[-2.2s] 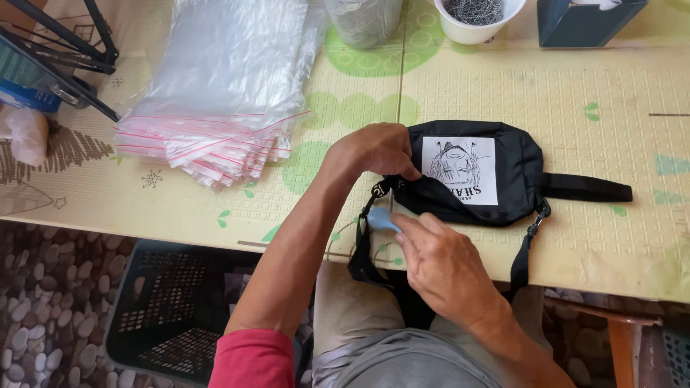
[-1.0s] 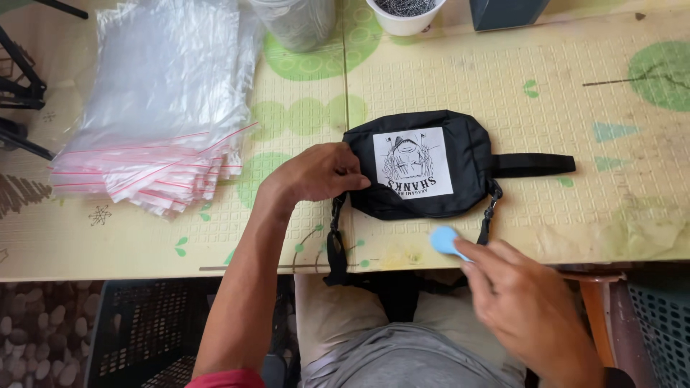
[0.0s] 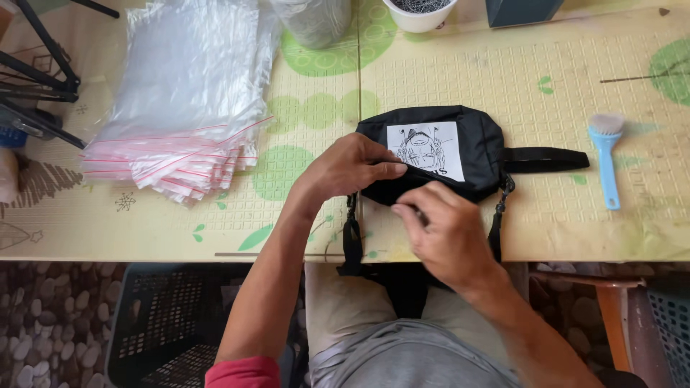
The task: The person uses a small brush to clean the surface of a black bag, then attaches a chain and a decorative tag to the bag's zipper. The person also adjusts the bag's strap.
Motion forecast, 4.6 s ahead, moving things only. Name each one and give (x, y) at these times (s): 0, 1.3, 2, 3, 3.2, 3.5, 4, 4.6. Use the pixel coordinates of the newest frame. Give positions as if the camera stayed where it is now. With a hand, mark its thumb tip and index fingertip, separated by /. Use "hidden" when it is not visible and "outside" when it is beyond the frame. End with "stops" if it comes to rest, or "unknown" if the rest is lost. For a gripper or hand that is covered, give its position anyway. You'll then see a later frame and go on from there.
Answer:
black bag with white printed patch and straps: (429, 156) (421, 154) (424, 154) (427, 138) (425, 142) (425, 139) stops
left hand: (403, 174)/(402, 162) (380, 160)/(399, 161) (428, 202)/(425, 184) (425, 170)/(414, 166) (458, 192)/(427, 161) (442, 174)/(427, 144) (436, 163)/(423, 143) (433, 163)/(423, 139)
right hand: (393, 205)/(396, 206) (371, 202)/(380, 202) (484, 237)/(516, 236) (478, 155)/(484, 129) (478, 148)/(478, 132) (480, 156)/(480, 129) (473, 159)/(477, 125) (455, 170)/(473, 122)

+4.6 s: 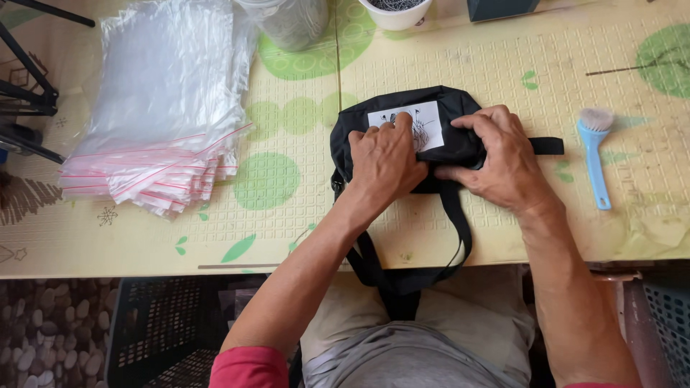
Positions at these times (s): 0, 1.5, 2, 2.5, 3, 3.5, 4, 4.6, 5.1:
left hand: (416, 164)/(405, 140) (412, 165)/(420, 154) (413, 162)/(418, 146) (417, 155)/(418, 137) (420, 154)/(417, 140) (419, 156)/(424, 145) (423, 168)/(423, 149) (430, 172)/(419, 149) (440, 176)/(420, 143)
right hand: (438, 172)/(455, 122) (454, 135)/(476, 124) (478, 155)/(485, 114) (457, 195)/(464, 197) (444, 179)/(450, 178) (456, 165)/(469, 159) (467, 132)/(474, 123) (439, 182)/(477, 121) (464, 143)/(486, 115)

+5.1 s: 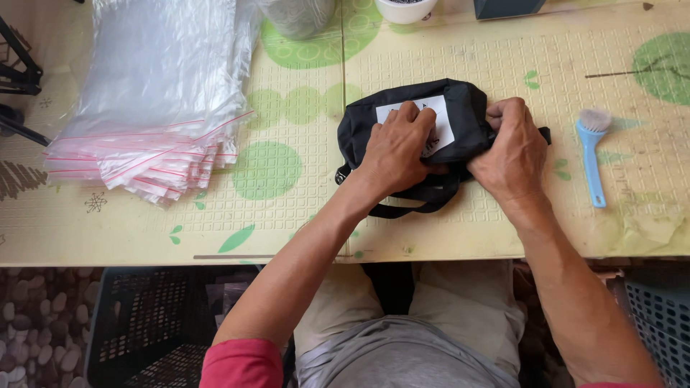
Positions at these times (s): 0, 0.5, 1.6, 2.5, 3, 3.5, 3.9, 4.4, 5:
left hand: (445, 171)/(427, 137) (435, 160)/(425, 134) (430, 143)/(418, 149) (364, 198)/(362, 170) (367, 197)/(364, 187) (343, 191)/(352, 184) (339, 194)/(353, 184) (349, 194)/(357, 184) (399, 238)/(371, 229)
right hand: (469, 139)/(492, 112) (464, 152)/(488, 118) (467, 147)/(497, 118) (428, 200)/(436, 194) (443, 193)/(437, 183) (443, 210)/(444, 191) (443, 209)/(443, 191) (428, 240)/(418, 226) (418, 236)/(418, 227)

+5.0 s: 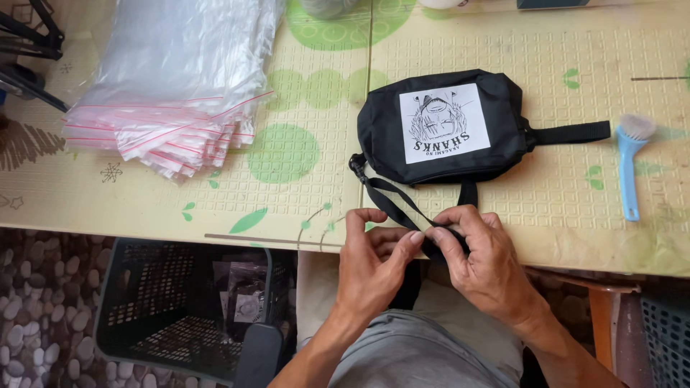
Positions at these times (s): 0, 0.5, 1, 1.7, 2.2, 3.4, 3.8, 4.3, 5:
left hand: (417, 235)/(387, 223) (416, 230)/(389, 225) (401, 237)/(402, 228) (403, 234)/(399, 231) (406, 233)/(405, 231) (419, 233)/(416, 235) (420, 227)/(410, 229) (415, 221)/(404, 221) (417, 214)/(408, 215)
right hand: (436, 234)/(437, 225) (423, 243)/(419, 230) (443, 231)/(444, 231) (432, 225)/(456, 228) (437, 252)/(445, 228) (459, 250)/(460, 241) (426, 266)/(446, 221) (465, 246)/(462, 227) (466, 227)/(476, 238)

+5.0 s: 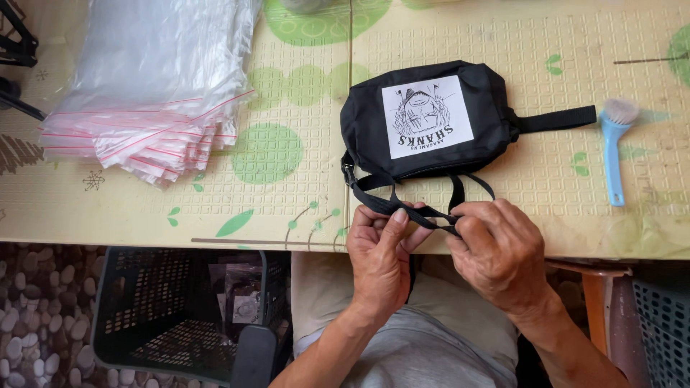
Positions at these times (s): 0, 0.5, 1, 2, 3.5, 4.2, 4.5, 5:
left hand: (402, 209)/(394, 210) (400, 208)/(392, 207) (406, 211)/(395, 210) (359, 197)/(362, 200) (414, 171)/(428, 144) (420, 147)/(452, 117) (443, 117)/(456, 127) (447, 125)/(434, 129)
right hand: (452, 220)/(461, 231) (436, 229)/(457, 226) (456, 215)/(450, 213) (444, 249)/(464, 248) (472, 168)/(466, 173) (491, 145)/(485, 152) (493, 142)/(495, 109) (471, 157)/(495, 117)

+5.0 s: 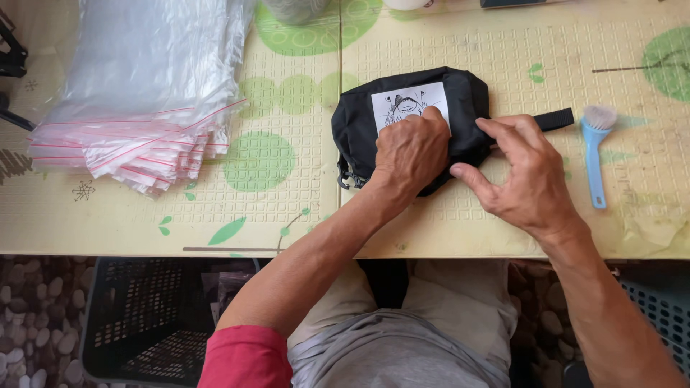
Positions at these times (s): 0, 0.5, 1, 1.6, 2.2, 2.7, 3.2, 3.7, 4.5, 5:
left hand: (435, 133)/(423, 137) (417, 162)/(426, 141) (422, 149)/(434, 137) (420, 136)/(438, 127) (433, 133)/(446, 125) (430, 140)/(445, 119) (437, 124)/(448, 118) (428, 165)/(421, 157) (415, 173)/(423, 178) (376, 162)/(378, 146)
right hand: (458, 164)/(479, 125) (471, 150)/(477, 106) (468, 142)/(475, 115) (467, 157)/(481, 121) (475, 140)/(482, 128) (474, 145)/(481, 127) (462, 144)/(478, 122) (471, 132)/(489, 126) (438, 148)/(468, 138) (454, 149)/(466, 142)

